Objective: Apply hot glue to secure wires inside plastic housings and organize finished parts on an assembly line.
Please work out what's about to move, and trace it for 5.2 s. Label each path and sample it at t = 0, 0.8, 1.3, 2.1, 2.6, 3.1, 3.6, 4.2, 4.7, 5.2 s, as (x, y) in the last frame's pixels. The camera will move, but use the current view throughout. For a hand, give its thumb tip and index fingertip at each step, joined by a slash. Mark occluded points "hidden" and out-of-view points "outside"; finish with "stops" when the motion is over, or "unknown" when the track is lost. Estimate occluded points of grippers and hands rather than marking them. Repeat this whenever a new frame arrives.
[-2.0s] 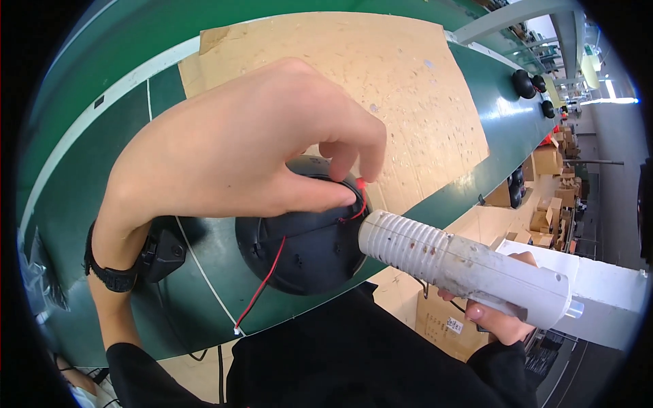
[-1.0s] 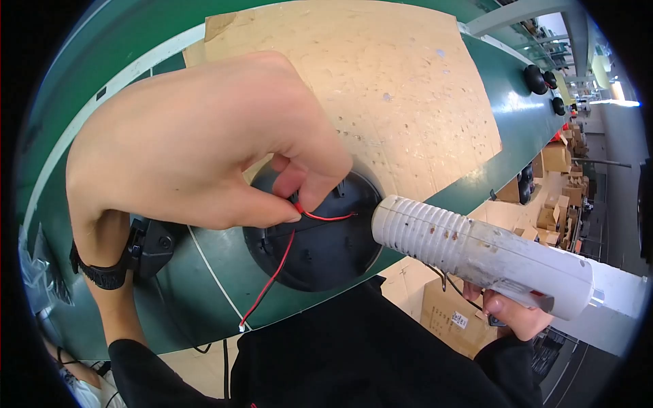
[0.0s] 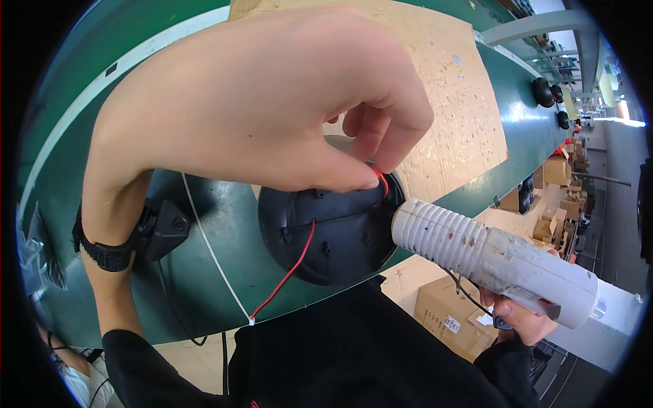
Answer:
white hot glue gun: (500, 262) (519, 266) (499, 256) (475, 247) (477, 243) (474, 246) (477, 242) (479, 241) (479, 243) (482, 236)
round black plastic housing with red wires: (332, 219) (330, 221) (328, 219) (326, 208) (325, 208) (327, 209) (325, 209) (324, 209) (312, 226) (317, 221)
left hand: (358, 186)/(366, 171) (383, 167)/(381, 147) (367, 162)/(370, 142) (255, 268)/(270, 240) (280, 322)/(293, 308) (275, 336)/(282, 322) (290, 327)/(292, 312) (286, 327)/(296, 310) (310, 168)/(323, 139) (357, 129)/(362, 113)
right hand: (485, 312)/(510, 268) (505, 325)/(527, 261) (499, 306)/(507, 240) (474, 310)/(471, 238) (476, 299)/(487, 229) (470, 303)/(493, 244) (466, 299)/(489, 241) (471, 297)/(491, 236) (470, 297)/(486, 245) (475, 302)/(488, 248)

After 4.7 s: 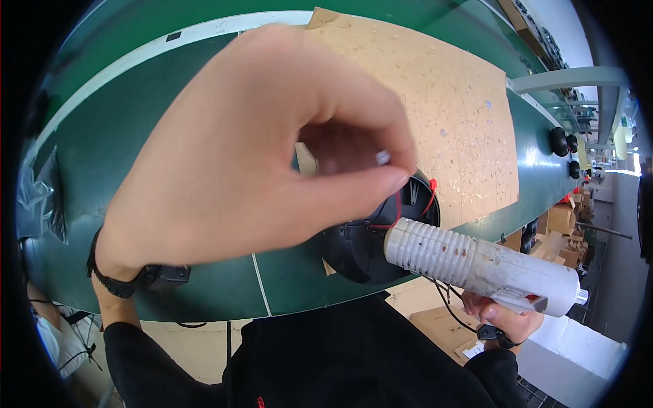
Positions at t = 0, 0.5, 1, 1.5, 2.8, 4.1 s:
white hot glue gun: (487, 268) (490, 263) (495, 268) (493, 266) (488, 274) (476, 283)
left hand: (394, 177)/(407, 157) (427, 155)/(430, 144) (423, 152)/(421, 148) (335, 221)/(360, 219) (389, 154)/(400, 157) (278, 210)/(336, 157)
right hand: (475, 314)/(492, 272) (478, 319)/(493, 274) (484, 315)/(519, 260) (482, 318)/(493, 265) (482, 317)/(483, 265) (467, 322)/(467, 271)

